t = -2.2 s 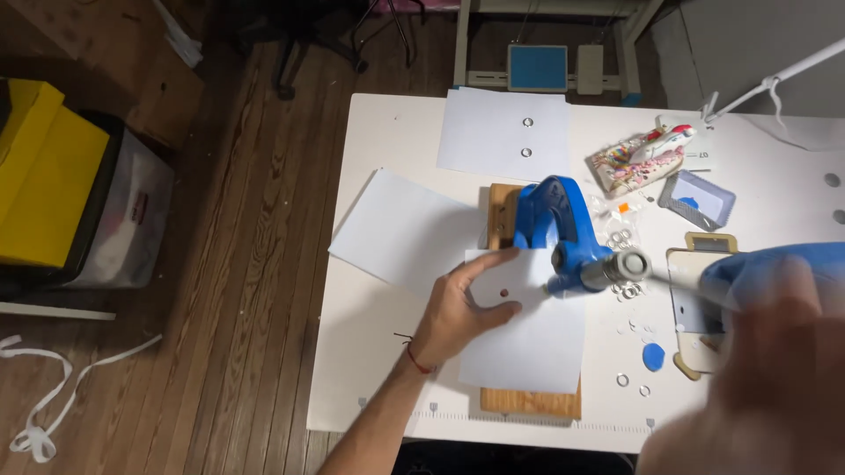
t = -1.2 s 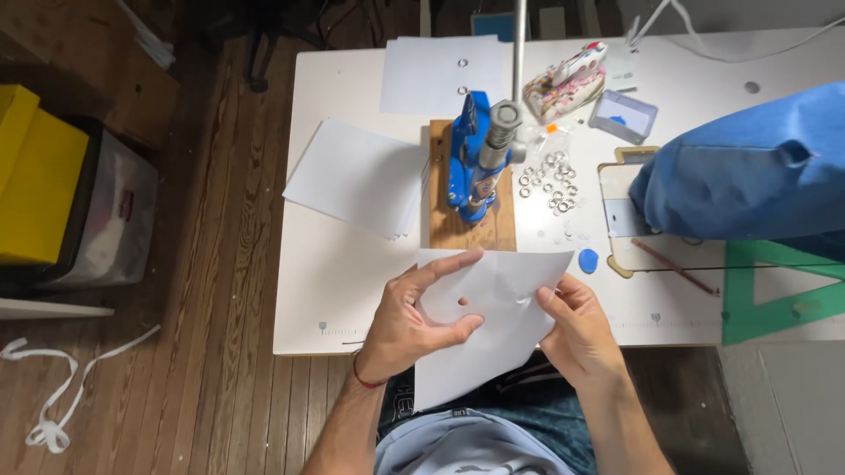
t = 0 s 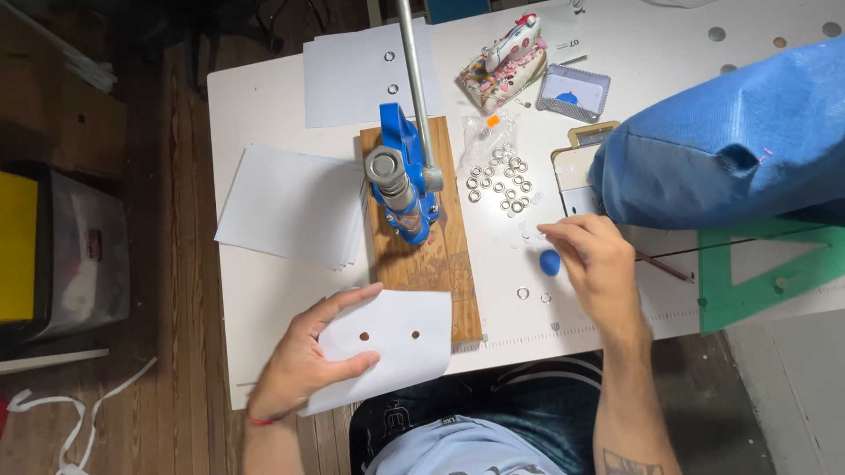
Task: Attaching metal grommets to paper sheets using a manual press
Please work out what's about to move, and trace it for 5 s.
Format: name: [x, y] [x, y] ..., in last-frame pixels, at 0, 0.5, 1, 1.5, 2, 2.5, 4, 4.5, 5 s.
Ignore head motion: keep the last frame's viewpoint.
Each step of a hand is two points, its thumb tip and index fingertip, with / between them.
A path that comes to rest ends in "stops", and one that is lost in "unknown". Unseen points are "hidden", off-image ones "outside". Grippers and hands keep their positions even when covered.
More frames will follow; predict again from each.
white paper sheet with two holes: [385, 343] [386, 319] [405, 313] [404, 336] [419, 342] [420, 369] [447, 265] stops
silver metal grommet: hidden [514, 202] [444, 288] [406, 308] [413, 318] [419, 329] hidden hidden hidden
thin metal washer ring: [523, 293] [523, 293] [523, 293] [523, 293] [523, 293] [523, 293] [523, 293] [514, 302] [468, 268]
left hand: [379, 356]/[380, 291] [371, 296]/[392, 236] [382, 285]/[385, 282] [390, 312]/[399, 311] [397, 364]/[406, 342] [413, 339]/[408, 326] [413, 222]/[406, 219] [410, 228]/[405, 226] [413, 229]/[408, 227]
right hand: [547, 241]/[539, 229] [519, 204]/[519, 198] [453, 281]/[448, 274] [415, 303]/[412, 305] [429, 316]/[414, 307] [420, 324]/[420, 316] [460, 203]/[462, 175] [509, 336]/[513, 312] [511, 330]/[509, 330]

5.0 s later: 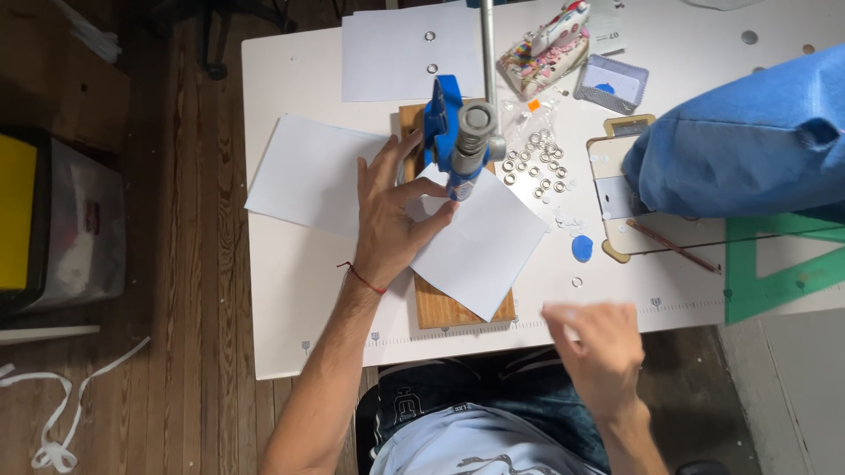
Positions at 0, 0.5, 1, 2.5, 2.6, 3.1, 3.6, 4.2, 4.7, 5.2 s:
white paper sheet with two holes: [481, 243] [467, 257] [462, 257] [481, 239] [481, 237] [479, 240] [436, 211] [457, 238] [453, 297] [477, 334]
blue hand press on a wooden base: [454, 145] [454, 145] [454, 145] hidden [388, 160] [416, 143] [543, 196] [412, 138] [442, 169] [442, 169]
silver metal grommet: hidden hidden hidden hidden hidden hidden [431, 183] [448, 202] [452, 280] [449, 322]
thin metal washer ring: [507, 247] [458, 200] [457, 201] hidden hidden hidden hidden hidden hidden hidden
left hand: [455, 206]/[450, 204] [458, 203]/[452, 199] [452, 198]/[454, 189] [459, 203]/[454, 198] [460, 203]/[453, 198] [458, 213]/[452, 201] [424, 191]/[426, 154] [432, 215]/[437, 182] [439, 290]/[441, 249] [409, 335]/[408, 325]
right hand: [544, 312]/[545, 311] [468, 199]/[468, 200] [473, 207]/[467, 205] unknown

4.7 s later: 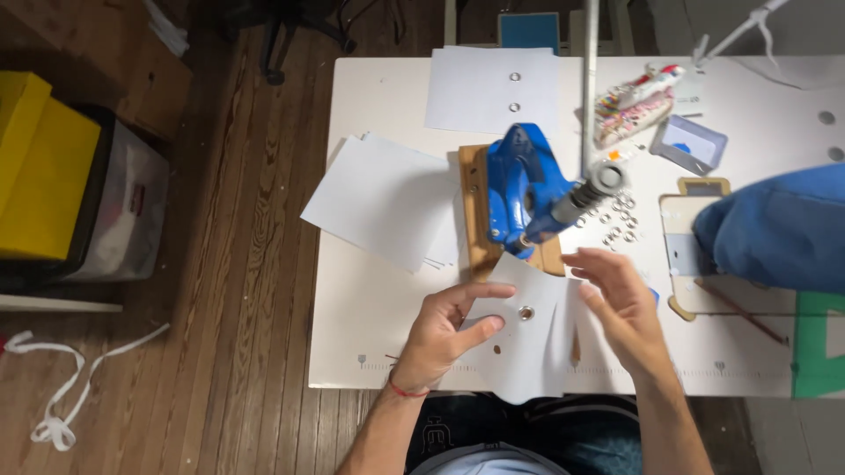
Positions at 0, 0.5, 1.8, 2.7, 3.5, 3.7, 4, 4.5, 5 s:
white paper sheet with two holes: [526, 330] [551, 370] [504, 321] [342, 341] [431, 314] [487, 320] [544, 298] [555, 239] [590, 185]
blue hand press on a wooden base: [526, 195] [526, 195] [526, 195] [526, 195] [526, 195] [526, 195] [519, 201] [505, 158] [516, 120]
silver metal grommet: [526, 313] [523, 354] [477, 353] [363, 373] [441, 354] [476, 379] [550, 322] [554, 264] [576, 221]
thin metal washer ring: hidden hidden [567, 258] [567, 258] hidden hidden hidden [588, 298] [601, 316]
left hand: [511, 320]/[517, 280] [486, 362]/[490, 352] [453, 308]/[442, 290] [311, 329]/[290, 309] [407, 304]/[400, 292] [469, 343]/[467, 328] [565, 264]/[545, 267] [562, 206]/[544, 223] [592, 145]/[578, 143]
right hand: [580, 284]/[587, 246] [632, 362]/[630, 359] [704, 356]/[713, 339] [585, 292]/[574, 274] [562, 291]/[555, 294] [548, 289]/[547, 288] [549, 291]/[544, 289] [586, 307]/[583, 304] [587, 334]/[582, 316]

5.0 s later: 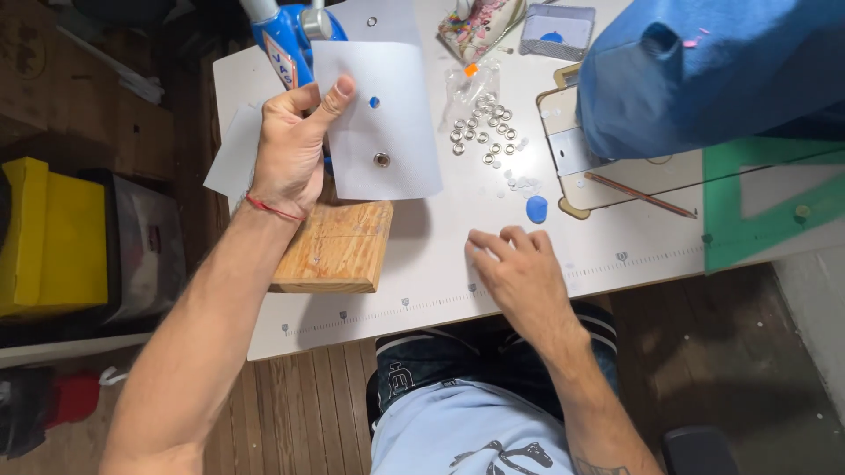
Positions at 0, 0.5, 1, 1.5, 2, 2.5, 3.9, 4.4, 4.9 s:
white paper sheet with two holes: [380, 121] [407, 166] [441, 187] [408, 237] [380, 252] [406, 305] [377, 232] stops
blue hand press on a wooden base: [306, 79] [335, 120] [355, 150] [343, 141] stops
silver metal grommet: [382, 160] [412, 193] [430, 216] [418, 277] hidden hidden [407, 226] [404, 230] [397, 231]
silver metal grommet: hidden hidden hidden [459, 178] [379, 272] hidden hidden hidden hidden
thin metal washer ring: [488, 244] [504, 259] stops
left hand: [347, 83]/[358, 83] [384, 147]/[373, 172] [419, 188]/[411, 199] [366, 261]/[387, 278] [363, 310]/[388, 317] [369, 333]/[380, 315] [371, 187]/[355, 151] [371, 190]/[370, 191] [372, 192]/[368, 194]
right hand: [481, 264]/[471, 247] [508, 265]/[512, 241] [496, 164]/[497, 160] [458, 187]/[455, 186] [389, 287]/[384, 278] [404, 317]/[411, 286] [382, 179]/[396, 141] [396, 187]/[402, 178] [525, 259]/[527, 238]

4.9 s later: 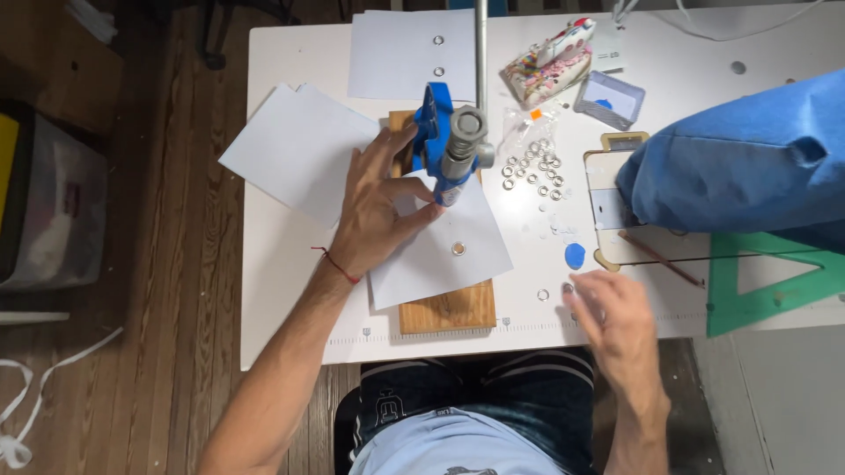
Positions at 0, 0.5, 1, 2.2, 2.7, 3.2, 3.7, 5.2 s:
blue hand press on a wooden base: [442, 145] [442, 145] [442, 145] [442, 145] [442, 145] [426, 149] [395, 156] [414, 128]
thin metal washer ring: [543, 294] [532, 273] [520, 248] [462, 203] [455, 207] hidden hidden hidden
left hand: [442, 204]/[434, 205] [441, 205]/[436, 205] [441, 212]/[435, 207] [445, 204]/[438, 203] [443, 207]/[436, 203] [450, 217]/[440, 208] [450, 215]/[436, 206] [437, 209]/[447, 181]
right hand: [566, 295]/[570, 276] [535, 351]/[536, 330] [515, 249]/[523, 241] [455, 201]/[461, 192] [462, 208]/[462, 198] unknown

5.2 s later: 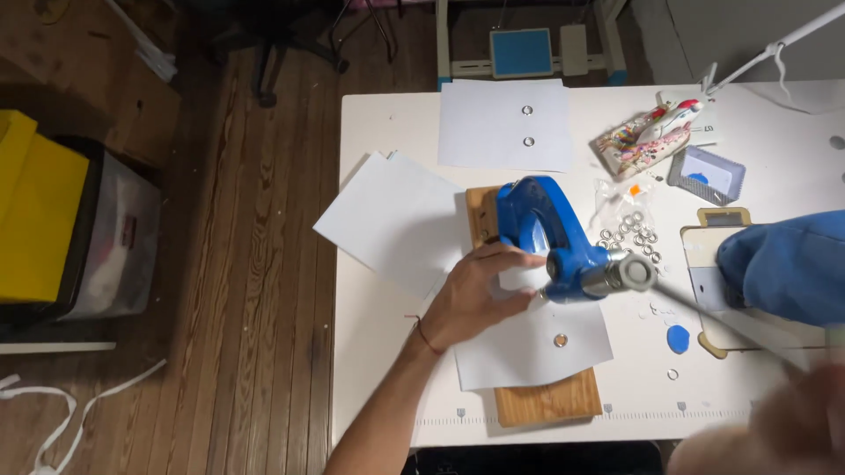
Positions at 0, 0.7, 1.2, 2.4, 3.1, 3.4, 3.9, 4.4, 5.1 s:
white paper sheet with two holes: [535, 330] [528, 385] [390, 380] [507, 125] [513, 135] stops
blue hand press on a wooden base: [552, 244] [536, 258] stops
silver metal grommet: [560, 340] [565, 390] [432, 409] [525, 147] stops
silver metal grommet: [543, 294] [536, 347] [437, 353] [526, 115] stops
silver metal grommet: hidden hidden hidden hidden hidden hidden hidden [665, 272] [791, 317]
left hand: [536, 298]/[544, 269] [513, 348]/[520, 321] [416, 437]/[422, 436] [516, 174]/[508, 167] [469, 200]/[464, 194] [404, 232]/[392, 206] [378, 230]/[352, 203] [385, 222]/[358, 198] [375, 237]/[351, 207]
right hand: [831, 310]/[787, 268] [670, 294]/[659, 235] [782, 377]/[777, 360] [664, 286]/[660, 266] [631, 245]/[626, 235] [615, 239]/[611, 234] [613, 247]/[610, 240] [666, 281]/[700, 262] [806, 327]/[803, 307]

